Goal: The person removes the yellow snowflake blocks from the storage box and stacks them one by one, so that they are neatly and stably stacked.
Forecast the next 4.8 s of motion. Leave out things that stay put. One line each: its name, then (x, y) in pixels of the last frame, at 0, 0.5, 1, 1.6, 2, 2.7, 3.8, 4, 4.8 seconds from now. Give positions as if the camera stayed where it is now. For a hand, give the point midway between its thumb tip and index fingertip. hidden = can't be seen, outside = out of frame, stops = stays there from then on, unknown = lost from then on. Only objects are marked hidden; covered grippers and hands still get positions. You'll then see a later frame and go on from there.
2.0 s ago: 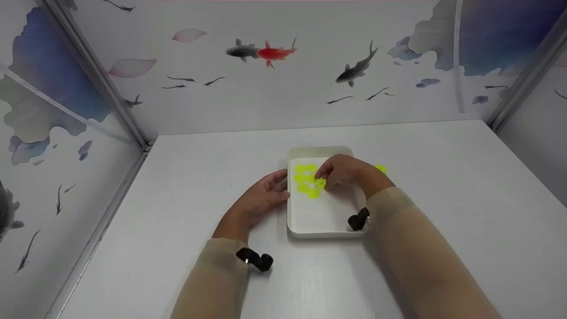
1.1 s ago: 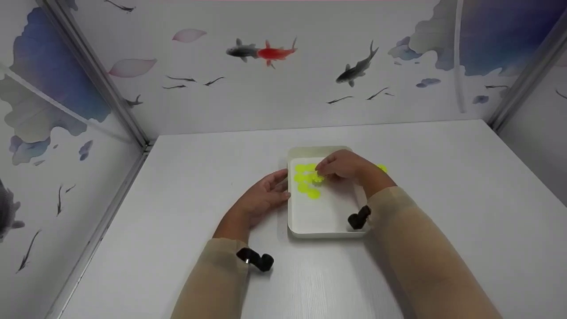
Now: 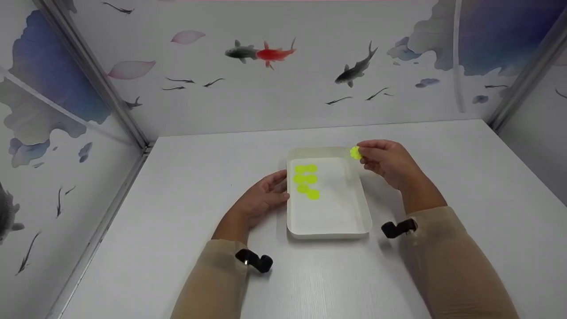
yellow snowflake block: (355, 152) (371, 154) (380, 162) (381, 166) stops
right hand: (360, 149) (377, 151) (386, 159) (388, 165) (388, 166) (389, 165) (382, 153) (372, 152) (329, 152)

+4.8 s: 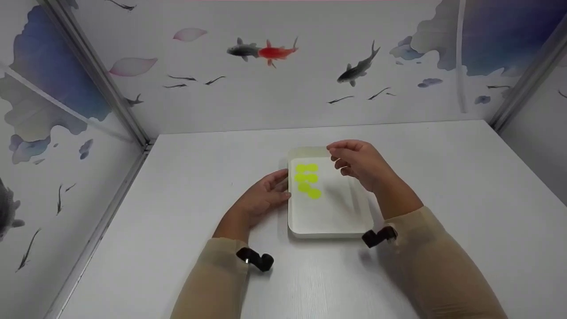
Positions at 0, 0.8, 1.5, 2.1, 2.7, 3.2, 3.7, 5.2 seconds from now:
yellow snowflake block: (313, 167) (313, 167) (313, 167) (312, 167) (312, 168) (315, 166) (315, 165) (325, 141)
right hand: (331, 151) (317, 147) (316, 159) (317, 166) (318, 168) (317, 167) (319, 164) (332, 138)

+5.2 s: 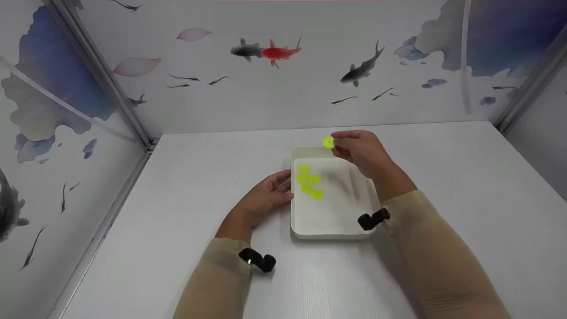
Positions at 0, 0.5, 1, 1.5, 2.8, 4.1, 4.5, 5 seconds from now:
yellow snowflake block: (329, 142) (359, 146) (376, 150) (386, 162) (385, 169) stops
right hand: (336, 139) (365, 143) (383, 147) (393, 158) (393, 166) (377, 150) (361, 150) (345, 151)

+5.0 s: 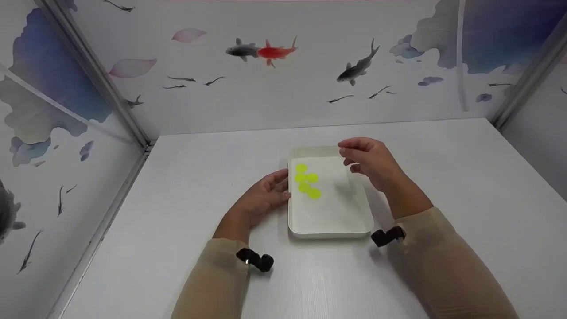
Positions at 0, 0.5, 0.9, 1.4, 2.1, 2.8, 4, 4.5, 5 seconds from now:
yellow snowflake block: (312, 177) (312, 177) (312, 177) (312, 177) (312, 177) (312, 178) (313, 175) (313, 169) (314, 152)
right hand: (342, 150) (320, 147) (312, 149) (312, 158) (314, 173) (317, 177) (318, 171) (317, 163) (319, 149)

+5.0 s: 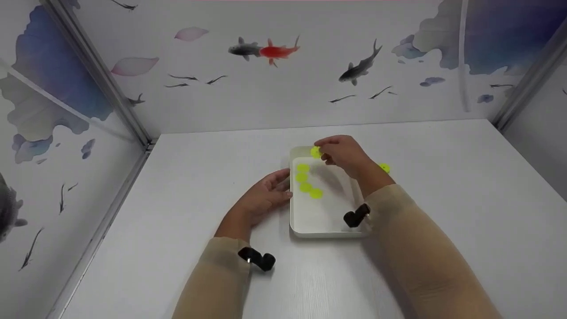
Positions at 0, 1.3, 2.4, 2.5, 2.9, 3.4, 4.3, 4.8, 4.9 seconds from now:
yellow snowflake block: (316, 152) (376, 150) (385, 165) stops
right hand: (321, 148) (381, 146) (392, 162) stops

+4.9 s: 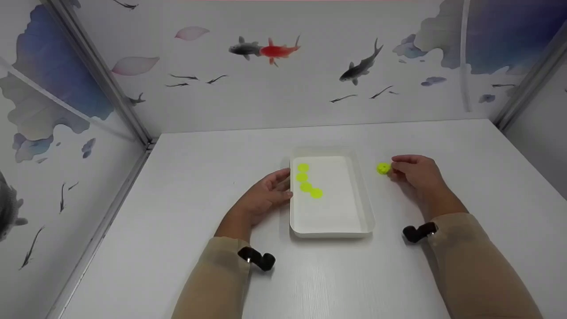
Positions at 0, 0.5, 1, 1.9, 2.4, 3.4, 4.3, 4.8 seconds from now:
right hand: (394, 163) (390, 157) (369, 151) (321, 153) (310, 160) (320, 189) (322, 190) (319, 183)

